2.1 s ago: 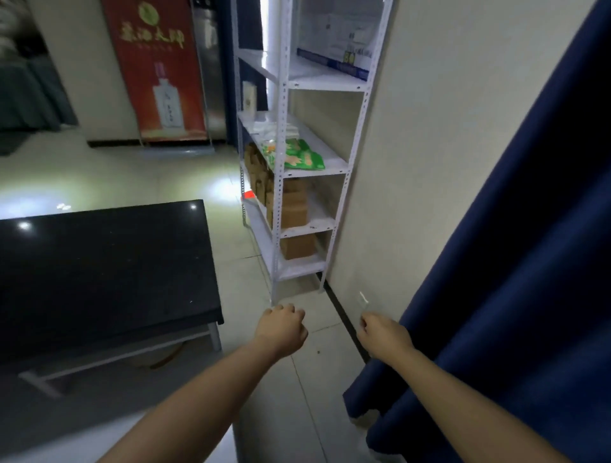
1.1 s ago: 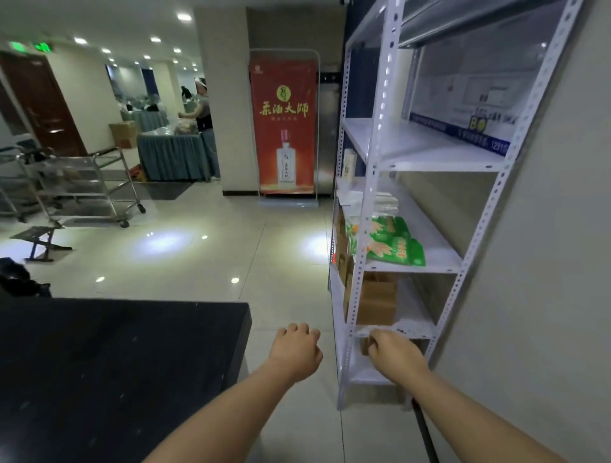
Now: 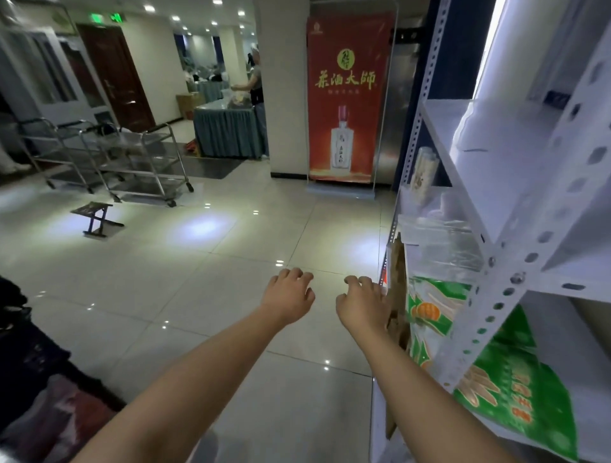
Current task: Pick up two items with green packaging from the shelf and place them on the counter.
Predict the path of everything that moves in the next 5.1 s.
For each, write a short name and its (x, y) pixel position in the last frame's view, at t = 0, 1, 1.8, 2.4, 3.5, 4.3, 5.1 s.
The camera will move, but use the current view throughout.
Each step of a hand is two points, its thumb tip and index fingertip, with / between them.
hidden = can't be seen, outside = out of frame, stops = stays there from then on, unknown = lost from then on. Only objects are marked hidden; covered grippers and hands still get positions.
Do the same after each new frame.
stack of green disposable glove packs: (496, 387) (496, 387) (496, 387) (480, 372) (433, 334) (312, 386) outside
left hand: (310, 289)/(309, 276) (425, 239)/(432, 241) (452, 294)/(480, 302) (436, 304)/(461, 312) (443, 293)/(442, 303) (333, 366)/(338, 378) outside
right hand: (348, 296)/(349, 279) (444, 263)/(460, 262) (464, 339)/(494, 354) (450, 338)/(475, 365) (413, 318)/(430, 335) (298, 369)/(302, 370) outside

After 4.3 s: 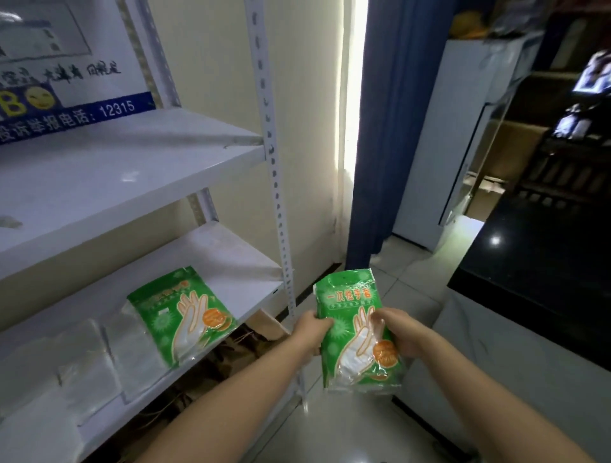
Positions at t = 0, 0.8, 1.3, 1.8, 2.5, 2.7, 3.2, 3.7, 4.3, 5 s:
stack of green disposable glove packs: (355, 330) (414, 214) (428, 198) (468, 177) (513, 160) (529, 157) (576, 169) outside outside outside
left hand: (333, 323)/(333, 318) (402, 203)/(404, 205) (420, 184)/(421, 184) (460, 165)/(459, 168) (511, 144)/(511, 149) (530, 140)/(528, 144) (586, 149)/(577, 155) outside outside outside
right hand: (370, 321)/(365, 325) (435, 202)/(432, 204) (443, 188)/(443, 189) (481, 168)/(481, 171) (534, 152)/(527, 153) (547, 152)/(541, 153) (593, 167)/(588, 163) outside outside outside

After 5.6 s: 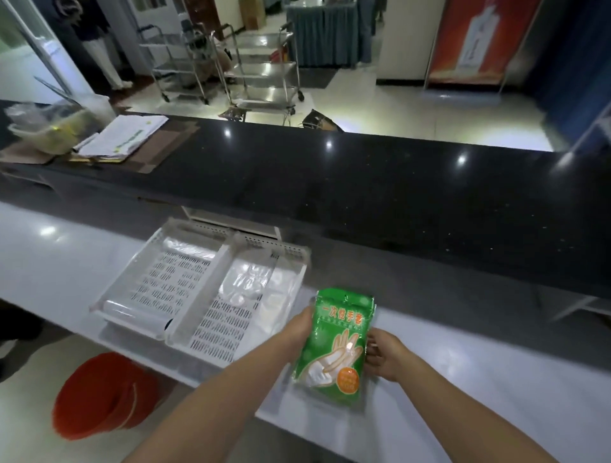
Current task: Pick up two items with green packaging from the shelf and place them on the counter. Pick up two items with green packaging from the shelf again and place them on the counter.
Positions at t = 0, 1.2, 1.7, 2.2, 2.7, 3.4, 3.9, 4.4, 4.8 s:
stack of green disposable glove packs: (335, 344) (335, 317) (335, 317) hidden hidden hidden hidden hidden hidden
left hand: (313, 308)/(328, 325) (461, 360)/(464, 377) outside outside outside outside outside outside outside
right hand: (362, 336)/(362, 343) (545, 440)/(536, 439) outside outside outside outside outside outside outside

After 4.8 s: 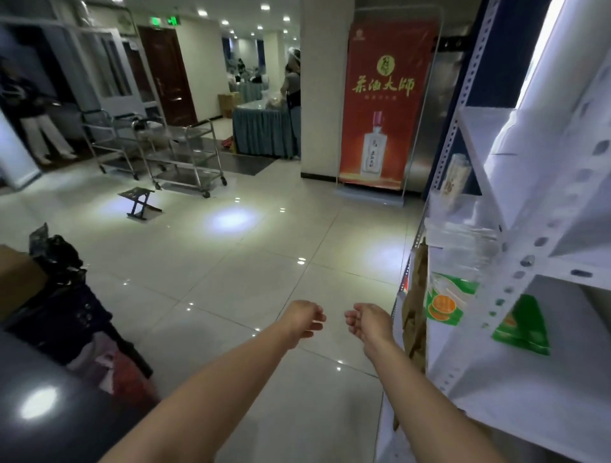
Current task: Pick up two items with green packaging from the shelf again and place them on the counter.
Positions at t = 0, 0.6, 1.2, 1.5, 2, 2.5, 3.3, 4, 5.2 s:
stack of green disposable glove packs: (482, 311) (482, 311) (482, 311) (482, 311) (473, 310) (476, 315) (446, 321) (332, 367) outside
left hand: (320, 311)/(325, 313) (357, 259)/(360, 265) (422, 227)/(419, 229) (468, 239)/(468, 246) (485, 270)/(483, 275) (478, 271)/(479, 278) (457, 284)/(456, 287) (357, 337)/(353, 342) outside
right hand: (359, 312)/(352, 308) (382, 267)/(378, 265) (456, 249)/(447, 248) (494, 267)/(487, 266) (501, 310)/(495, 311) (485, 328)/(477, 329) (439, 316)/(441, 321) (321, 344)/(322, 355) outside

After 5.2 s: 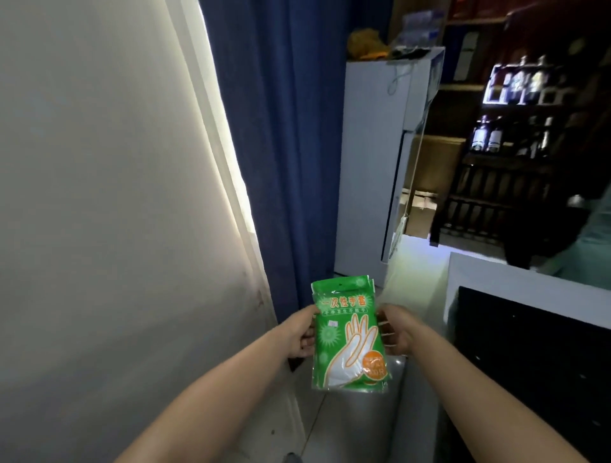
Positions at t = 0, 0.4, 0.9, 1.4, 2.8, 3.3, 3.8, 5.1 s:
stack of green disposable glove packs: (349, 333) (364, 286) (388, 246) (422, 206) (583, 220) outside outside outside
left hand: (327, 313)/(323, 326) (345, 261)/(344, 271) (371, 220)/(372, 230) (412, 183)/(409, 190) (595, 186)/(586, 192) outside outside outside
right hand: (375, 315)/(372, 323) (395, 272)/(388, 278) (414, 236)/(411, 236) (447, 197)/(442, 198) (609, 213)/(602, 210) outside outside outside

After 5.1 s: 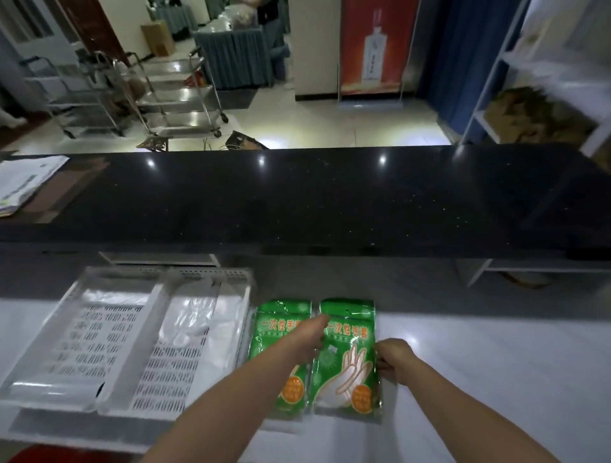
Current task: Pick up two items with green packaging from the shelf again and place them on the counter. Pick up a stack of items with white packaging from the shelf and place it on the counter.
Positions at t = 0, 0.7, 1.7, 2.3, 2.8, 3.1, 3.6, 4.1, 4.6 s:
stack of green disposable glove packs: (346, 356) (342, 326) (342, 326) (342, 326) (342, 326) (342, 326) hidden hidden hidden
left hand: (329, 319)/(327, 328) (445, 354)/(449, 360) outside outside outside outside outside (593, 142)/(595, 141) (538, 110)/(539, 112)
right hand: (379, 358)/(381, 355) (504, 402)/(497, 403) outside outside outside outside outside outside (551, 114)/(549, 112)

